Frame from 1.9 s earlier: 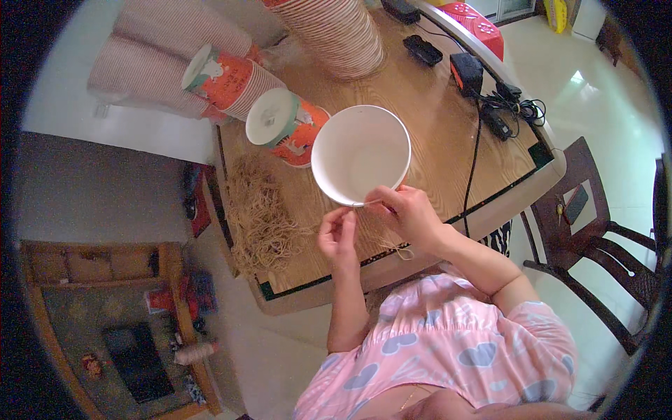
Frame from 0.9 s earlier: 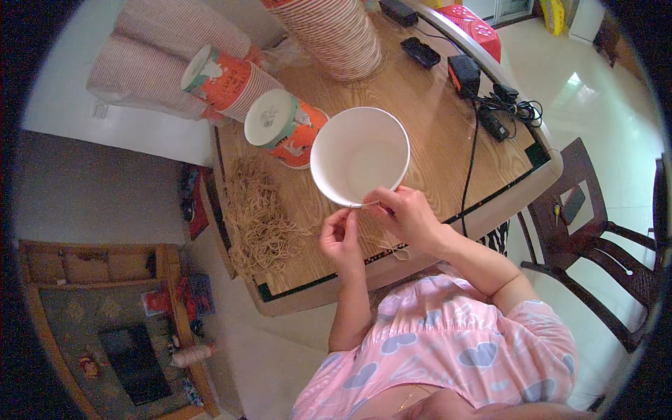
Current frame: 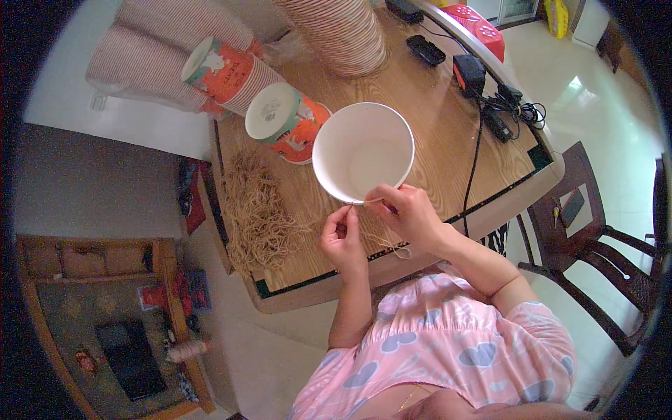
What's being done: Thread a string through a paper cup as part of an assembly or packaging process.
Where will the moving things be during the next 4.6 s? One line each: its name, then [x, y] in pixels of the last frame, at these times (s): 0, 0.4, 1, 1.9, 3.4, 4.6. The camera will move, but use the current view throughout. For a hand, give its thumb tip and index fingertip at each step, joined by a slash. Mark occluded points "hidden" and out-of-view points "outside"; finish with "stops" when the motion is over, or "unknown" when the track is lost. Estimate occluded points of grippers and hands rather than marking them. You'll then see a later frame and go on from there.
paper cup with white interior: [363, 153] [363, 153] [363, 152] [374, 146] [346, 169] [385, 181]
piece of twine string: [369, 202] [369, 202] [368, 202] [386, 213] [377, 179] [373, 151]
left hand: [350, 209]/[350, 208] [350, 212]/[349, 209] [354, 207]/[350, 206] [378, 225]/[375, 219] [347, 237]/[347, 235] [353, 208]/[347, 215]
right hand: [377, 206]/[375, 199] [377, 208]/[376, 201] [374, 206]/[373, 199] [385, 208]/[381, 206] [409, 108]/[404, 95] unknown

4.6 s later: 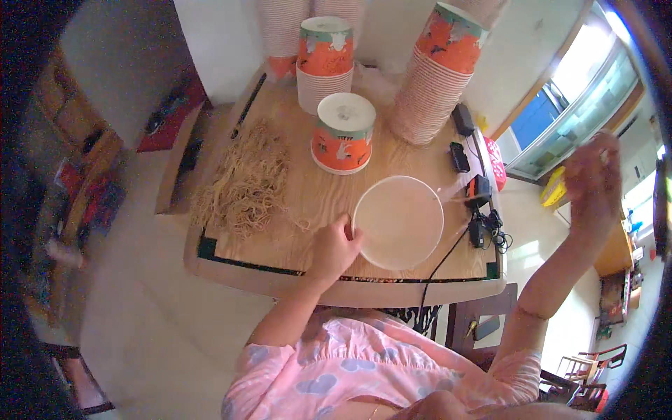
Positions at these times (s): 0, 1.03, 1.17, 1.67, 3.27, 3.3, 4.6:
paper cup with white interior: [398, 223] [387, 234] [387, 233] [388, 233] [388, 233] [388, 233] [386, 204]
piece of twine string: [452, 193] [364, 269] [364, 268] [363, 269] [361, 273] [361, 273] [378, 250]
left hand: [360, 228]/[349, 231] [353, 265]/[349, 269] [353, 265]/[349, 269] [354, 266]/[351, 271] [354, 266]/[355, 268] [354, 265]/[355, 267] [379, 264]/[380, 264]
right hand: [587, 156]/[582, 130] [381, 265]/[378, 262] [380, 267]/[378, 263] [379, 270]/[377, 264] [375, 277]/[370, 268] [375, 277]/[370, 268] [383, 276]/[376, 265]

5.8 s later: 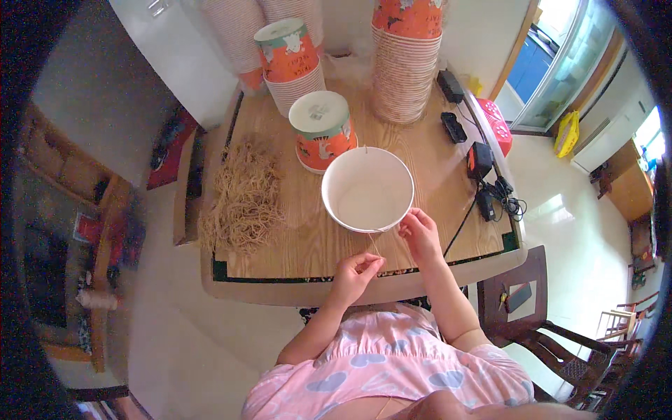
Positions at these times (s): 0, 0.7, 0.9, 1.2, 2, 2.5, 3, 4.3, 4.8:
paper cup with white interior: [368, 190] [366, 204] [369, 207] [367, 209] [367, 202] [363, 210] [374, 212] [366, 215] [365, 212]
piece of twine string: [374, 244] [362, 218] [390, 263] [380, 259] [374, 215] [352, 230] [355, 233] [363, 238] [355, 238]
left hand: [380, 262]/[382, 262] [378, 268]/[379, 265] [385, 272]/[387, 269] [380, 282]/[378, 277] [377, 260]/[368, 251] [367, 276]/[365, 271] [376, 263]/[377, 259] [369, 276]/[372, 267] [366, 270]/[367, 263]
right hand: [407, 213]/[404, 212] [367, 261]/[361, 252] [402, 256]/[401, 250] [386, 270]/[386, 267] [377, 266]/[374, 263] [377, 262]/[375, 259] [378, 273]/[377, 268] [385, 265]/[383, 262] [388, 267]/[389, 264]

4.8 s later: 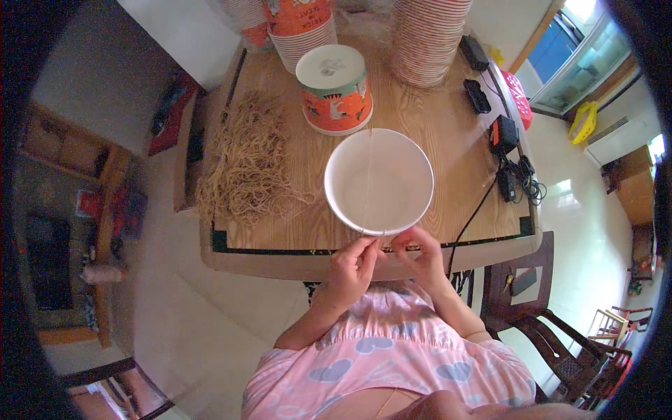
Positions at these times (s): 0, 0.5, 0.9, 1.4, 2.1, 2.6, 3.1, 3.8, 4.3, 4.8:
paper cup with white interior: [379, 182] [395, 184] [384, 188] [384, 188] [385, 188] [385, 185] stops
piece of twine string: [368, 210] [384, 242] [377, 219] [382, 215] [382, 212] [375, 210] [375, 209] [369, 206] stops
left hand: [378, 247]/[379, 239] [385, 253]/[387, 249] [386, 260]/[384, 255] [381, 261]/[386, 250] [384, 265]/[389, 245] [383, 254]/[381, 243] [390, 249]/[388, 247] [383, 249]/[382, 244] stops
right hand: [402, 244]/[403, 241] [393, 259]/[392, 254] [398, 252]/[399, 247] [400, 255]/[403, 252] [401, 253]/[405, 249] [401, 251]/[407, 247] [398, 254]/[404, 249] [402, 253]/[407, 244] [393, 253]/[401, 249] [394, 254]/[394, 253]

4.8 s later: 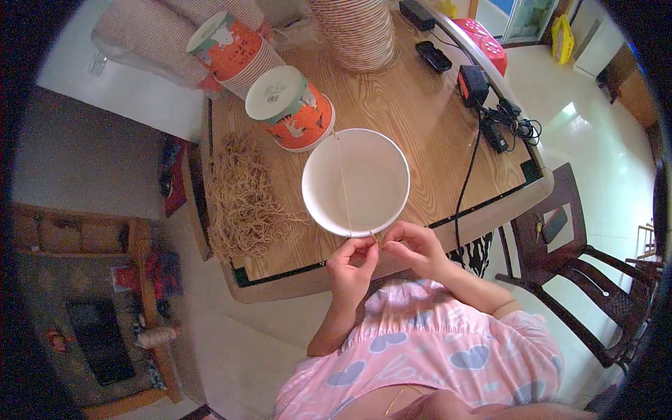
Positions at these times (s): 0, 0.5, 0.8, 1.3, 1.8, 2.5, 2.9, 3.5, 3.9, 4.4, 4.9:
right hand: [388, 247]/[388, 246] [385, 243]/[380, 242] [384, 243]/[381, 241] [384, 242]/[383, 242] [384, 243]/[376, 237] [386, 245]/[377, 239] [385, 245]/[383, 243] [392, 236]/[391, 232] [386, 248]/[385, 245] [386, 245]/[387, 241] [392, 253]/[393, 245]

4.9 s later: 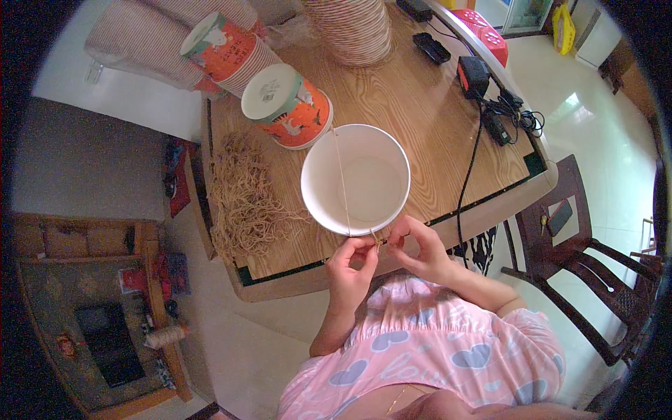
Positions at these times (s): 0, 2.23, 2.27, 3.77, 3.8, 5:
right hand: [392, 251]/[393, 243] [390, 243]/[392, 235] [392, 241]/[394, 232] [390, 237]/[389, 244] [389, 236]/[388, 243] [395, 249]/[394, 249]

